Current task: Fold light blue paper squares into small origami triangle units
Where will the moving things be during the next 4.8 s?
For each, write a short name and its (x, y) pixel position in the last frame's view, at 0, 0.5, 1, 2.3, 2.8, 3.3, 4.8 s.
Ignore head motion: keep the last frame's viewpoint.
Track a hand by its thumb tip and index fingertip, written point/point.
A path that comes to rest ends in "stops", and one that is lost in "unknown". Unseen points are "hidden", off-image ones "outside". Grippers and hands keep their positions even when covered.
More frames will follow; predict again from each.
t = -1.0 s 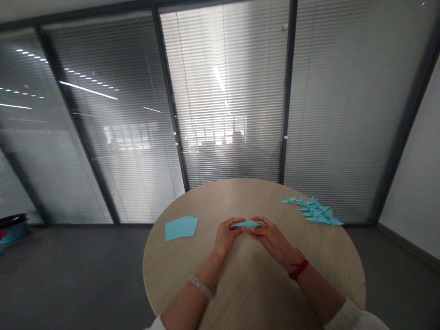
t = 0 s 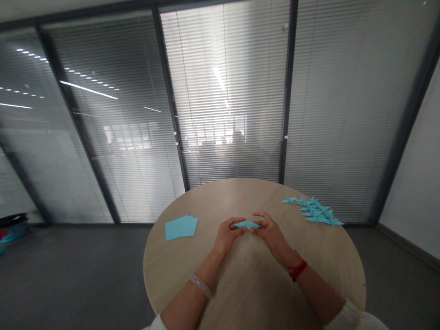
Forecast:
left hand: (248, 230)/(245, 220) (246, 227)/(243, 219) (245, 227)/(242, 219) (246, 223)/(247, 224) stops
right hand: (250, 230)/(254, 216) (252, 229)/(260, 205) (256, 222)/(258, 207) (255, 228)/(244, 224) (251, 224)/(248, 219) (252, 225)/(249, 225) (251, 225)/(249, 228)

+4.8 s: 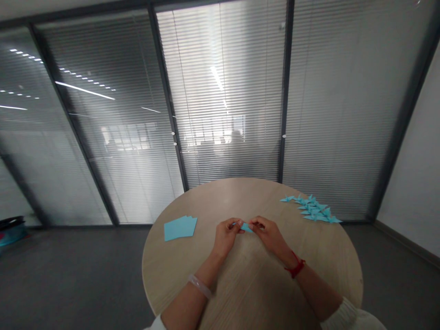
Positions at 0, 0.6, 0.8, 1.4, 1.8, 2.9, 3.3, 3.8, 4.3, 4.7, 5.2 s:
folded light blue origami paper: (246, 227) (247, 225) (245, 222) (239, 221) (238, 220) (242, 223) (243, 224) (244, 226) (245, 225) (247, 228) (247, 229)
left hand: (245, 221)/(246, 225) (242, 220)/(244, 222) (249, 229)/(242, 216) (244, 224)/(236, 215) (243, 226)/(237, 214) (246, 227)/(242, 218) (245, 226)/(242, 216) (246, 227)/(244, 219) (248, 227)/(246, 221) (244, 226)/(244, 219) (243, 225)/(244, 224)
right hand: (250, 224)/(248, 227) (252, 223)/(247, 223) (254, 221)/(248, 220) (251, 227)/(242, 219) (249, 227)/(242, 222) (250, 228)/(248, 230) stops

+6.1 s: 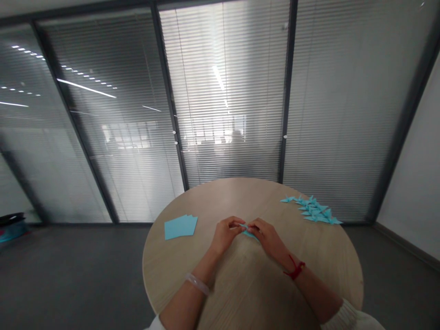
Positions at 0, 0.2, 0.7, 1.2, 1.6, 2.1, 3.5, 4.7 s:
folded light blue origami paper: (247, 232) (247, 232) (247, 232) (247, 231) (251, 229) (249, 228) (242, 222) (246, 225)
left hand: (245, 229)/(244, 224) (245, 228)/(245, 224) (242, 225)/(245, 222) (243, 222)/(241, 217) (250, 234)/(244, 217) (248, 229)/(245, 218) (242, 225)/(238, 216) (247, 228)/(244, 233)
right hand: (249, 227)/(246, 231) (248, 227)/(247, 231) (248, 228)/(248, 234) (248, 228)/(249, 234) (251, 223)/(251, 229) (253, 220)/(251, 223) (250, 229)/(244, 226) (247, 232)/(247, 232)

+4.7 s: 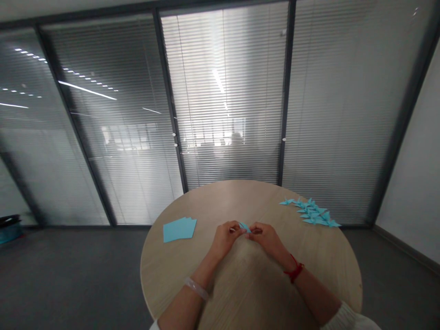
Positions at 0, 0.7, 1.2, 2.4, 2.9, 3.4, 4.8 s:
folded light blue origami paper: (245, 228) (247, 234) (246, 235) (245, 238) (244, 240) (243, 235) (241, 235)
left hand: (246, 230)/(243, 235) (247, 228)/(245, 229) (245, 224)/(243, 228) (246, 227)/(243, 230) (241, 221)/(242, 234) (244, 225)/(245, 232) (243, 228)/(241, 232)
right hand: (246, 235)/(246, 235) (243, 239)/(247, 239) (243, 238)/(246, 240) (242, 238)/(242, 245) (241, 239)/(242, 247) (242, 238)/(242, 246) (247, 234)/(241, 233)

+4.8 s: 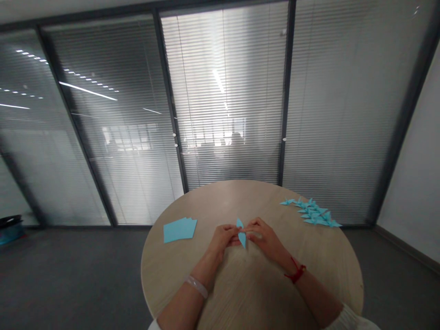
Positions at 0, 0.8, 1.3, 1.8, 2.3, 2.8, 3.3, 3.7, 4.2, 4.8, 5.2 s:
folded light blue origami paper: (241, 235) (244, 238) (246, 238) (249, 235) (248, 235) (248, 237) (248, 239) (249, 236) (245, 230) (248, 232) (253, 230)
left hand: (243, 228)/(241, 232) (245, 232)/(244, 233) (247, 233)/(245, 234) (245, 227)/(248, 233) (251, 235)/(249, 234) (248, 236)/(243, 226) (251, 240)/(245, 225) (251, 240)/(246, 226) (250, 232)/(244, 231) (247, 227)/(248, 234) (251, 234)/(251, 222)
right hand: (247, 234)/(242, 233) (246, 238)/(244, 239) (247, 231)/(247, 234) (248, 228)/(249, 231) (248, 229)/(249, 231) (247, 229)/(246, 228) (247, 229)/(247, 233) (251, 225)/(251, 229) (251, 225)/(252, 229) (252, 224)/(253, 227) (253, 228)/(252, 231)

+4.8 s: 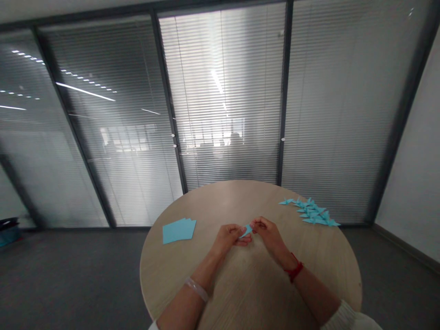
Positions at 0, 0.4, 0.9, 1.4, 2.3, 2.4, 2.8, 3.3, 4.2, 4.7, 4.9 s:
left hand: (246, 227)/(247, 234) (250, 234)/(250, 222) (246, 230)/(246, 234) (249, 231)/(250, 237) (241, 227)/(243, 231) (240, 225)/(242, 230) (244, 232)/(243, 229) (244, 232)/(243, 220) (245, 232)/(246, 220) (244, 235)/(246, 217) (247, 235)/(246, 216)
right hand: (251, 224)/(252, 227) (252, 228)/(251, 231) (253, 222)/(245, 225) (248, 227)/(246, 232) (253, 236)/(238, 226) (254, 237)/(239, 226) (254, 232)/(244, 214) (248, 230)/(247, 230) (248, 230)/(248, 231) (247, 231)/(246, 233) (249, 227)/(248, 232)

